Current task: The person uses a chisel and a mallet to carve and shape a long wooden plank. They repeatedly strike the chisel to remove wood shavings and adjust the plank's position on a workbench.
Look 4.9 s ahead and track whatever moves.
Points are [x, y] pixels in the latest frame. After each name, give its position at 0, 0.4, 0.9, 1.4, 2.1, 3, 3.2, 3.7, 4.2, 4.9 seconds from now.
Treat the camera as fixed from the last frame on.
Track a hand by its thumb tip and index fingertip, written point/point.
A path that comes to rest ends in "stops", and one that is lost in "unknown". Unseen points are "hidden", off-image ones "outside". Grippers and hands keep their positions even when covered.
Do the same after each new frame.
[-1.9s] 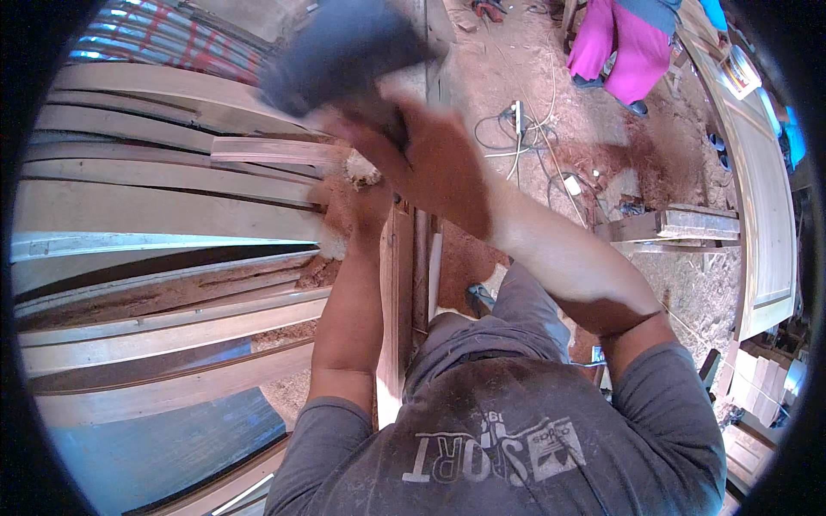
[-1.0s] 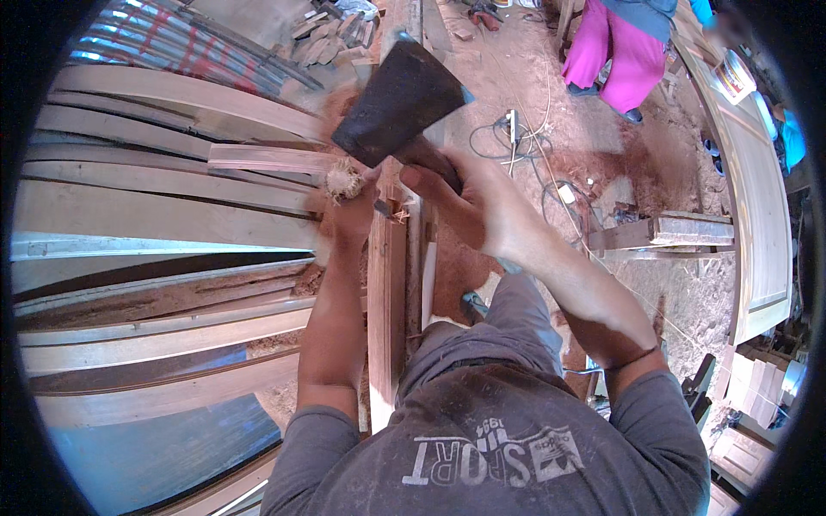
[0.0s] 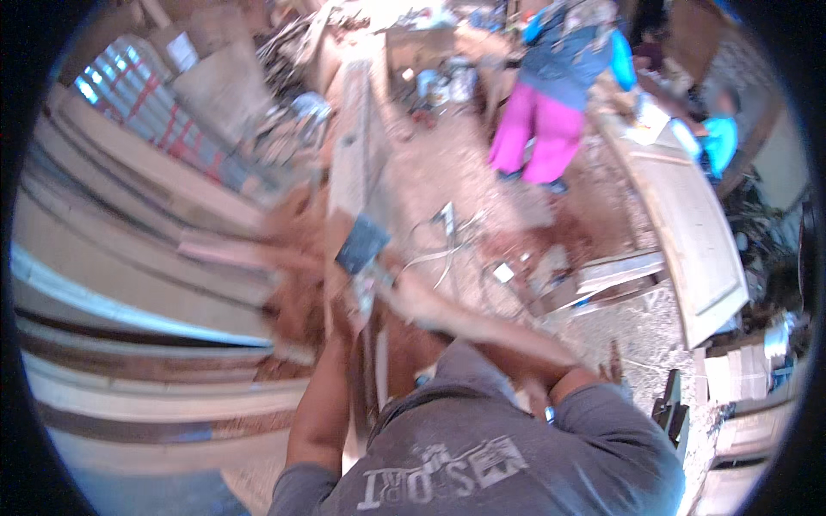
short-handled steel hatchet: [369, 255] [412, 251] [448, 261] [453, 273] [477, 284] [444, 295] [443, 291] [433, 267] [406, 248] [407, 255]
chisel with frayed wooden handle: [360, 286] [356, 268] [451, 283] [455, 290] [476, 298] hidden hidden [442, 283] [373, 290] [290, 293]
long mortised wooden plank: [346, 342] [346, 342] [340, 370] [350, 351] [349, 344] [343, 434] [345, 429] [347, 418] [306, 334] [306, 334]
left hand: [360, 277]/[362, 263] [365, 251]/[362, 253] [375, 428]/[329, 425] [381, 415]/[348, 421] [397, 415]/[347, 402] [365, 422]/[340, 428] [367, 420]/[341, 426] [370, 433]/[345, 441] [378, 282]/[367, 278] [293, 273]/[294, 282]
right hand: [374, 285]/[380, 280] [402, 299]/[407, 280] [463, 296]/[467, 274] [471, 303]/[476, 286] [491, 313]/[497, 302] [463, 306]/[470, 297] [460, 307]/[469, 299] [462, 290]/[458, 274] [423, 286]/[419, 264] [420, 292]/[426, 279]

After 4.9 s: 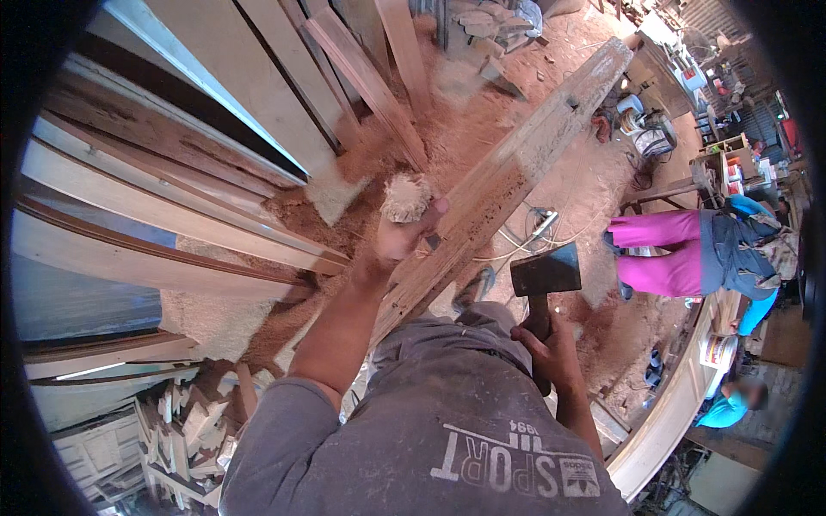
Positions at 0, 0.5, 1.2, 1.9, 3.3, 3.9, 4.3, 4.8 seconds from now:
short-handled steel hatchet: [541, 288] [586, 234] [535, 170] [473, 225] [576, 201] [563, 194] [494, 212] [516, 202]
chisel with frayed wooden handle: [417, 217] [433, 220] [450, 222] [445, 238] [436, 214] [442, 210] [450, 244] [475, 223]
left hand: [443, 202]/[431, 208] [466, 213]/[454, 207] [484, 232]/[477, 217] [471, 227]/[477, 217] [472, 210]/[462, 209] [475, 209]/[466, 202] [480, 196]/[479, 183] [494, 244]/[502, 216]
right hand: [518, 331]/[531, 321] [542, 271]/[548, 254] [535, 236]/[550, 223] [491, 265]/[507, 248] [562, 231]/[560, 247] [547, 230]/[549, 232] [497, 237]/[514, 217] [511, 236]/[529, 232]

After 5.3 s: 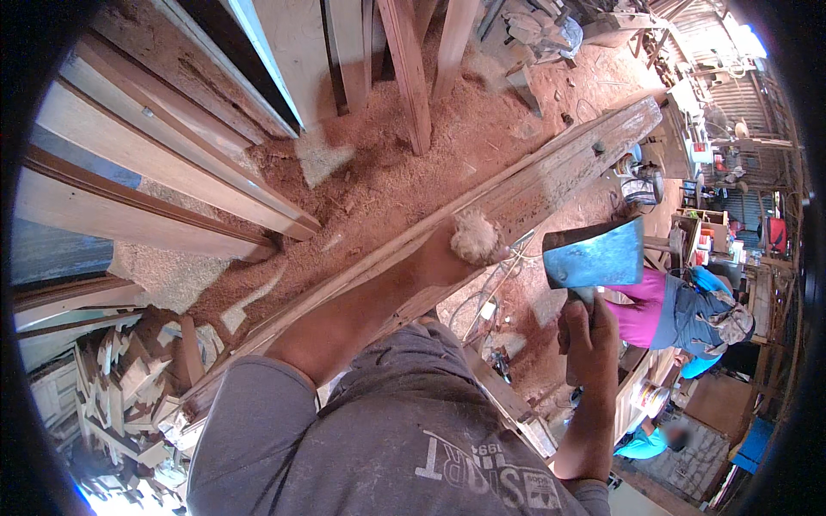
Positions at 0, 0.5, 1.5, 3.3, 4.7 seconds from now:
short-handled steel hatchet: [585, 273] [557, 255] [534, 265] [240, 430] [136, 435]
chisel with frayed wooden handle: [476, 241] [475, 261] [481, 266] [155, 428] [171, 437]
left hand: [505, 249]/[505, 243] [501, 276]/[512, 253] [494, 277]/[500, 266] [154, 417]/[158, 416] [167, 426]/[165, 422]
right hand: [574, 300]/[568, 307] [546, 289]/[553, 285] [523, 298]/[536, 289] [252, 456]/[268, 439] [142, 447]/[139, 423]

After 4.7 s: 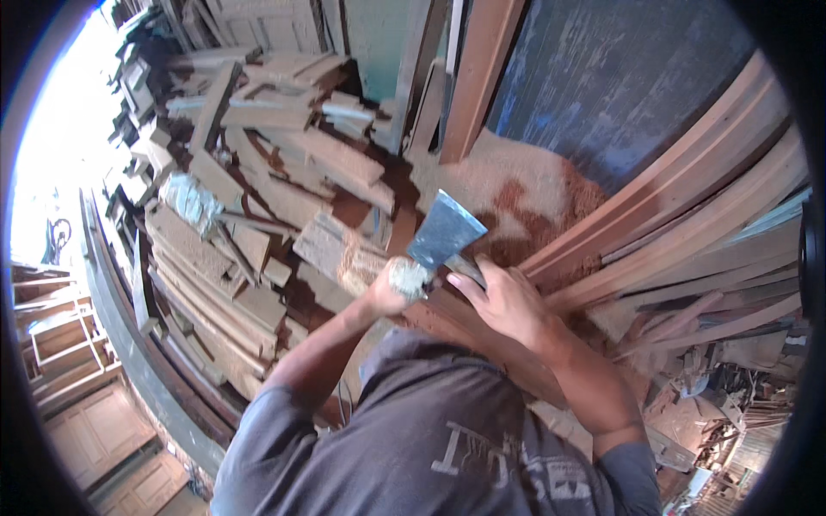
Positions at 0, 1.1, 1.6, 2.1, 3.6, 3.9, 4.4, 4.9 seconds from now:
short-handled steel hatchet: [450, 245] [513, 303] [529, 311] [527, 314] [434, 255] [455, 236] [433, 267] [553, 297]
chisel with frayed wooden handle: [408, 280] [418, 295] [422, 299] [403, 248] [392, 282] [371, 255] [391, 290] [483, 307]
left hand: [438, 280]/[435, 273] [440, 308]/[445, 303] [443, 305]/[443, 300] [442, 251]/[427, 260] [417, 287]/[422, 267] [404, 259]/[404, 246] [422, 289]/[424, 281] [508, 300]/[516, 293]
right hand: [461, 268]/[479, 256] [503, 322]/[505, 334] [514, 328]/[508, 343] [512, 330]/[507, 343] [449, 297]/[471, 279] [460, 283]/[476, 261] [450, 297]/[467, 283] [513, 346]/[549, 318]

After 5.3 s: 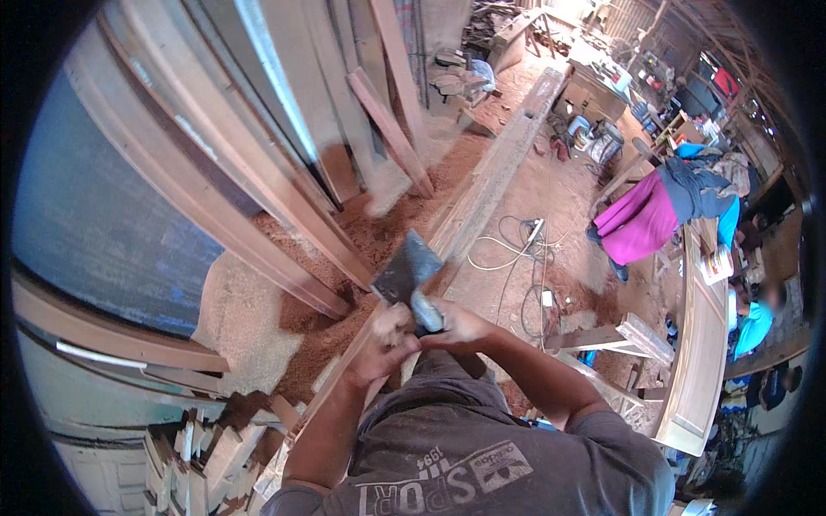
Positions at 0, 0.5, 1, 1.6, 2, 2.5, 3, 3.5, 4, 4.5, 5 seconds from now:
short-handled steel hatchet: [413, 281] [533, 287] [515, 257] [460, 267] [393, 282] [378, 338] [369, 351] [347, 346] [312, 366] [324, 363] [325, 357]
chisel with frayed wooden handle: [399, 330] [523, 309] [511, 280] [472, 290] [397, 322] [326, 400] [307, 404] [309, 398] [311, 405] [319, 409] [326, 413]
long mortised wooden plank: [394, 310] [414, 292] [403, 297] [395, 316] [374, 354] stops
left hand: [406, 340]/[389, 305] [409, 365]/[381, 323] [436, 294]/[409, 270] [419, 325]/[389, 296] [426, 327]/[407, 314] [348, 390]/[327, 379] [320, 388]/[302, 383] [314, 377]/[305, 381] [322, 384]/[311, 390] [330, 392]/[318, 399] [338, 396]/[325, 400]
right hand: [416, 347]/[408, 308] [528, 324]/[531, 313] [522, 296]/[519, 282] [486, 300]/[481, 285] [417, 326]/[407, 301] [406, 371]/[406, 356] [398, 384]/[400, 367] [376, 377]/[380, 360] [328, 385]/[336, 372] [338, 392]/[350, 375] [339, 383]/[348, 376]

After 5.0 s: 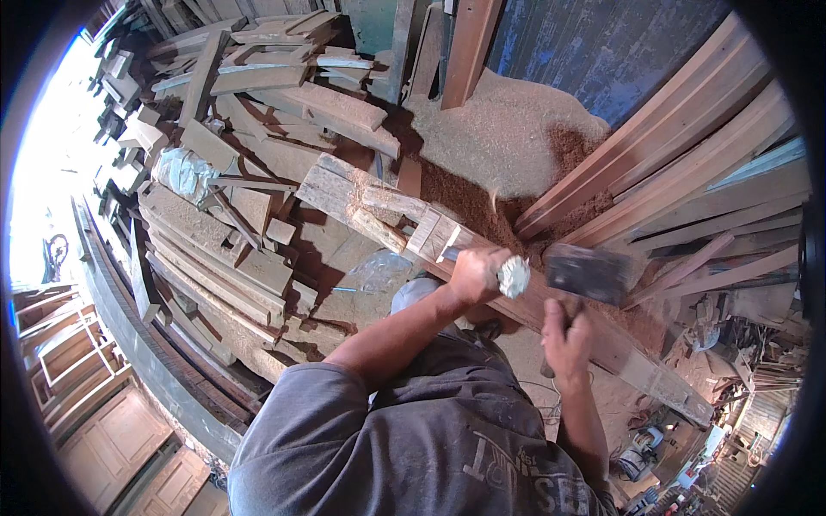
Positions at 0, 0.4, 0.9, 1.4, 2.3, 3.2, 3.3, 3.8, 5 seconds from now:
short-handled steel hatchet: [581, 286] [554, 285] [557, 300] [547, 297] [508, 203] [491, 244] [510, 241] [551, 275] [548, 125]
chisel with frayed wooden handle: [487, 267] [482, 268] [479, 282] [457, 192] [442, 212] [437, 244] [438, 239] [475, 171] [493, 169]
left hand: [511, 282]/[505, 268] [503, 279]/[498, 268] [495, 297]/[489, 279] [495, 194]/[478, 186] [474, 223]/[479, 206] [470, 255]/[468, 242] [468, 248]/[469, 232] [507, 162]/[499, 165] [504, 176]/[501, 168]
right hand: [555, 303]/[555, 307] [538, 304]/[540, 311] [531, 314]/[538, 311] [524, 313]/[531, 308] [492, 242]/[512, 240] [497, 267]/[504, 260] [498, 270]/[502, 269] [542, 295]/[542, 311] [546, 138]/[544, 161]

